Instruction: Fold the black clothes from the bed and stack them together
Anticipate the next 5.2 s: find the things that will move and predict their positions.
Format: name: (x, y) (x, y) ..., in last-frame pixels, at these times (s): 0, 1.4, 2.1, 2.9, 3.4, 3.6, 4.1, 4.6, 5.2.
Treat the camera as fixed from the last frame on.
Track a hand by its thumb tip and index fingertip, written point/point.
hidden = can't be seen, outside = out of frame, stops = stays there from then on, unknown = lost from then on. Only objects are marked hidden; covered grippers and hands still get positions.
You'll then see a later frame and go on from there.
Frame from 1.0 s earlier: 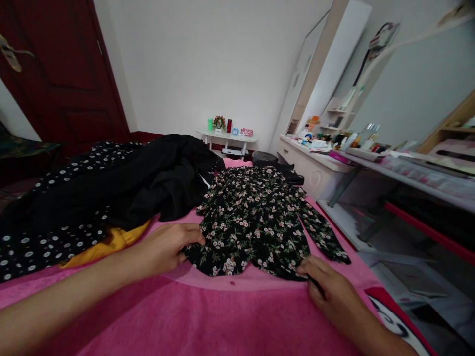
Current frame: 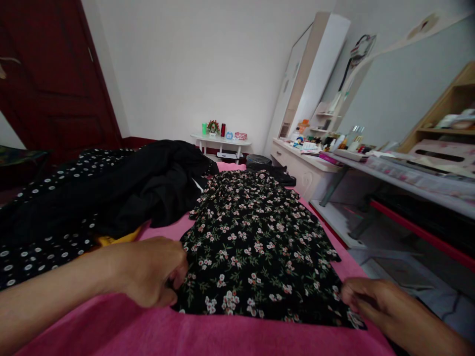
black floral dress: (254, 229) (250, 220) (253, 234) (252, 233) (252, 234) (248, 231) (245, 236) (247, 230) (263, 227)
left hand: (172, 290)/(180, 293) (262, 216)/(252, 203) (263, 224)/(256, 210) (192, 248)/(194, 227) (190, 247)/(193, 244) (181, 240)/(183, 240) (185, 220)/(190, 210) (197, 200)/(193, 204) (256, 143)/(261, 137)
right hand: (350, 302)/(353, 315) (261, 186)/(268, 184) (272, 233)/(270, 217) (331, 283)/(337, 287) (339, 289)/(343, 296) (356, 286)/(366, 295) (295, 241)/(295, 240) (247, 221)/(245, 224) (248, 223)/(245, 225)

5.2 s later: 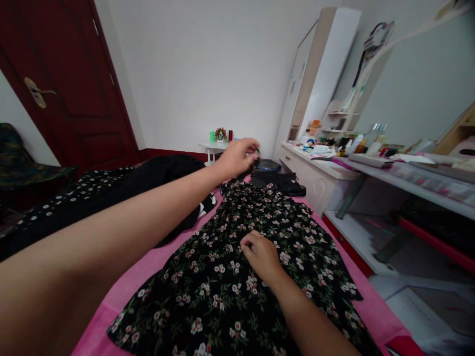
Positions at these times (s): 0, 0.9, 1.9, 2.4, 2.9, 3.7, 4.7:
black floral dress: (261, 252) (249, 239) (259, 231) (269, 236) (278, 237) (267, 225) (260, 221)
left hand: (249, 158)/(256, 150) (172, 278)/(169, 278) (266, 273)/(272, 272) (240, 227)/(240, 215) unknown
right hand: (246, 245)/(242, 248) (241, 201)/(244, 196) (254, 196)/(255, 199) (272, 205)/(269, 203) (293, 198)/(293, 200) (244, 178)/(244, 181) (235, 181)/(235, 179)

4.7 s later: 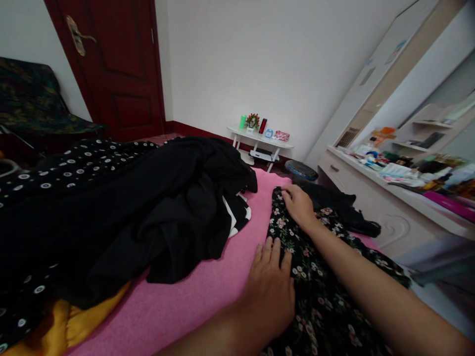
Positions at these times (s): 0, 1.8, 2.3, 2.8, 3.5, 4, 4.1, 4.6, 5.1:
black floral dress: (319, 272) (343, 333) (345, 335) (342, 328) (327, 316) (342, 324) (341, 324) (343, 328) (341, 331)
right hand: (282, 192)/(279, 188) outside outside (462, 307)/(474, 320) (451, 350)/(443, 342) (425, 289)/(416, 292) (429, 279)/(418, 283) (389, 291)/(381, 285) (413, 344)/(418, 345)

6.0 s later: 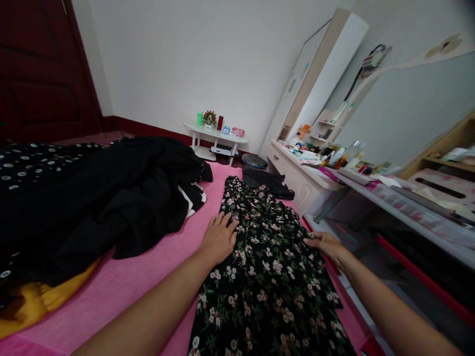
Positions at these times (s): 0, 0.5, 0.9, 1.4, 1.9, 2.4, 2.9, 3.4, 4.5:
black floral dress: (262, 252) (260, 259) (261, 257) (255, 239) (253, 234) (255, 242) (258, 264) (269, 279) (266, 271)
right hand: (303, 234)/(310, 239) (279, 252)/(271, 239) (251, 249)/(247, 250) (240, 188)/(236, 187) (239, 182)/(237, 182) (237, 205)/(235, 193) (274, 316)/(269, 303) outside (260, 286)/(260, 273)

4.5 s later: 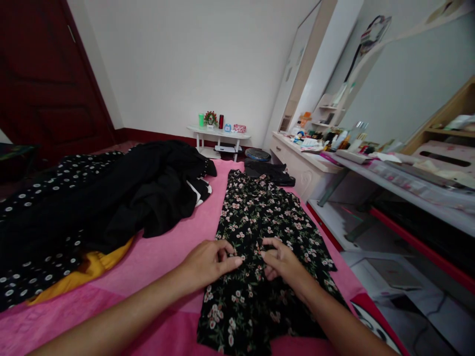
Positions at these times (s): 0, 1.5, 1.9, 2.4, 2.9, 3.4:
black floral dress: (263, 239) (265, 238) (266, 233) (260, 216) (258, 211) (258, 211)
left hand: (241, 258)/(234, 256) (235, 280)/(241, 274) (246, 218)/(252, 210) (250, 216)/(247, 205) stops
right hand: (259, 251)/(260, 243) (242, 238)/(240, 235) (250, 232)/(247, 234) (244, 181)/(241, 180) (236, 170)/(237, 168) (233, 176)/(231, 170)

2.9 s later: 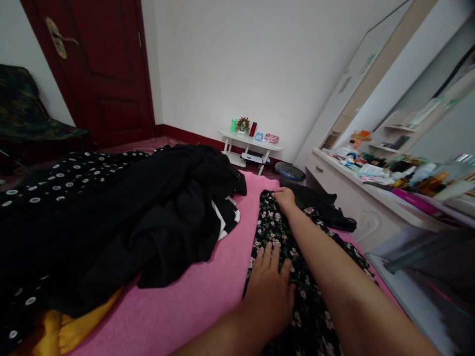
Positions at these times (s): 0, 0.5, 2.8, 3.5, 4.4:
black floral dress: (304, 269) (306, 273) outside (322, 352) (287, 307)
left hand: (297, 286)/(292, 258) (297, 285)/(291, 259) (321, 331)/(340, 331) (279, 262)/(291, 252) (257, 214)/(260, 209)
right hand: (272, 193)/(273, 191) (268, 202)/(266, 193) (443, 346)/(387, 263) outside unknown

